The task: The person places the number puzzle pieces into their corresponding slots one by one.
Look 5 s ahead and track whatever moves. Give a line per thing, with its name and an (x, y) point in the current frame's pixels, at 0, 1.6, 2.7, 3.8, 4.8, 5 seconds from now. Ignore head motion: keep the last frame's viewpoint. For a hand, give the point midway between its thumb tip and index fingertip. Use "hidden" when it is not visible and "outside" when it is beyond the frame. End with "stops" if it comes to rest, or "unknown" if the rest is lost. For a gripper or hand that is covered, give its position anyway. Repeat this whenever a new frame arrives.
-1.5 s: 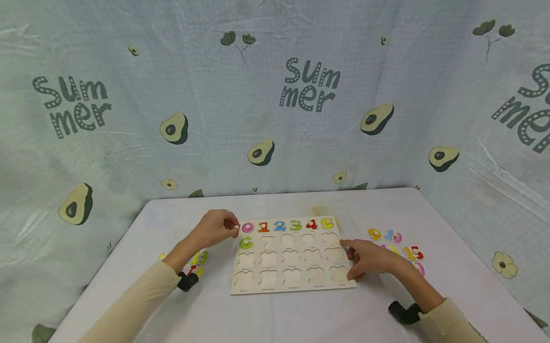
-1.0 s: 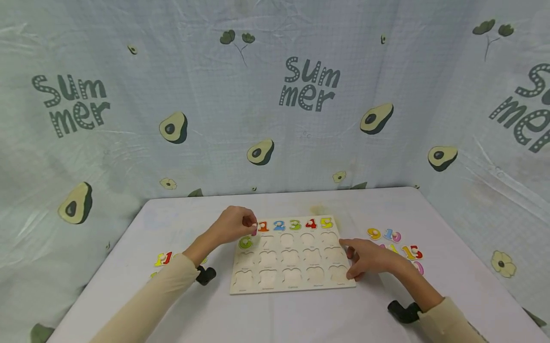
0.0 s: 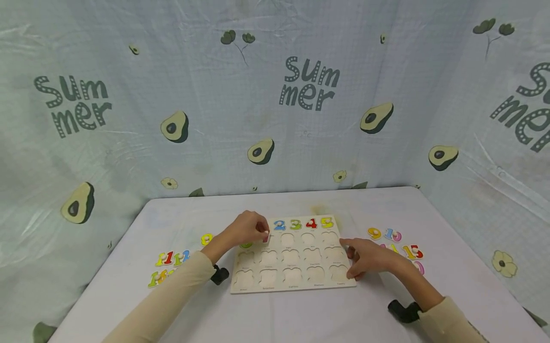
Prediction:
left hand: (264, 234) (267, 237) (211, 233) (204, 240) stops

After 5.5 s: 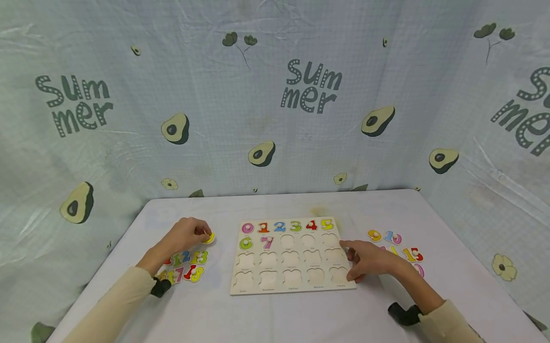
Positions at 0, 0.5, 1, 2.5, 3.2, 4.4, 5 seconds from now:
yellow number 8 puzzle piece: (210, 237) (212, 234) (218, 231) (280, 234) (288, 241) stops
left hand: (206, 237) (209, 233) (217, 230) (278, 233) (286, 239) stops

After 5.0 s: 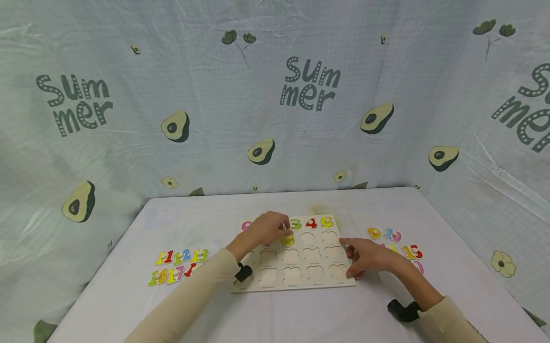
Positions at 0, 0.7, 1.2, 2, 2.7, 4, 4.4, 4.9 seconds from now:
orange number 9 puzzle piece: (374, 232) (374, 232) (374, 232) (374, 232) (374, 232) (373, 233) (371, 232) (361, 228)
left hand: (287, 233) (261, 228) (241, 243) (239, 265) stops
right hand: (338, 258) (338, 258) (338, 258) (338, 258) (356, 233) (369, 234) (368, 233) (358, 228)

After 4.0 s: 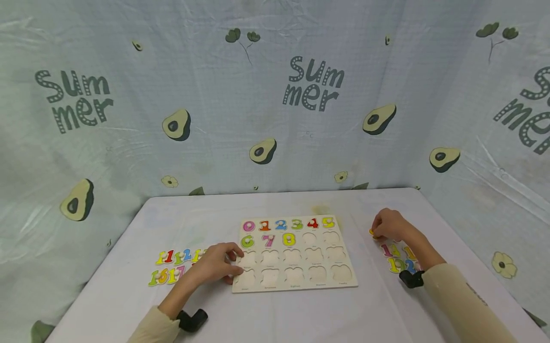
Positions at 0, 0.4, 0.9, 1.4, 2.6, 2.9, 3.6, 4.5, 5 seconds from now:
orange number 9 puzzle piece: (374, 232) (372, 232) (363, 228) (344, 226) (309, 236) stops
right hand: (370, 234) (369, 233) (359, 228) (341, 227) (307, 236) (305, 237) (304, 238) (301, 239) (311, 231)

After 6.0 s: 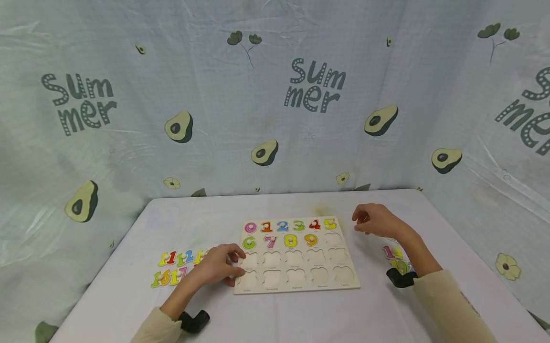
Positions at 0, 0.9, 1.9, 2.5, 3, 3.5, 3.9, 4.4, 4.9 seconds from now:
blue and pink number 10 puzzle piece: (396, 237) (396, 237) (397, 236) (395, 234) (390, 230) (382, 230) (374, 230) (361, 233) (346, 235)
right hand: (350, 225) (387, 225) (393, 236) (391, 234) (385, 231) (376, 230) (369, 231) (354, 233) (341, 233)

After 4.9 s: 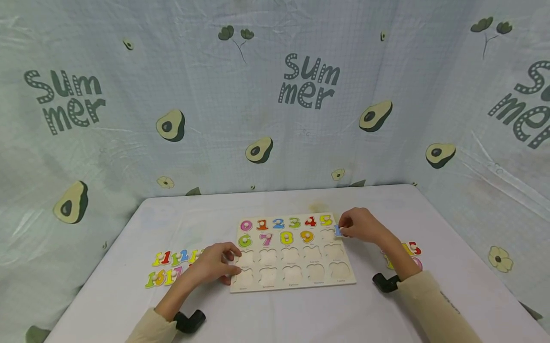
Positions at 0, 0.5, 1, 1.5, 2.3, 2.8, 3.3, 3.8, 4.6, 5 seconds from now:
blue and pink number 10 puzzle piece: (341, 232) (335, 232) (332, 232) stops
left hand: (238, 265) (237, 265) (238, 265) (238, 264) (237, 265) (238, 265) (238, 265) (235, 255) (189, 232) (171, 238)
right hand: (337, 230) (330, 231) (327, 231) (325, 233) (324, 235) (322, 237) (326, 238) (334, 245) (334, 251) (335, 250)

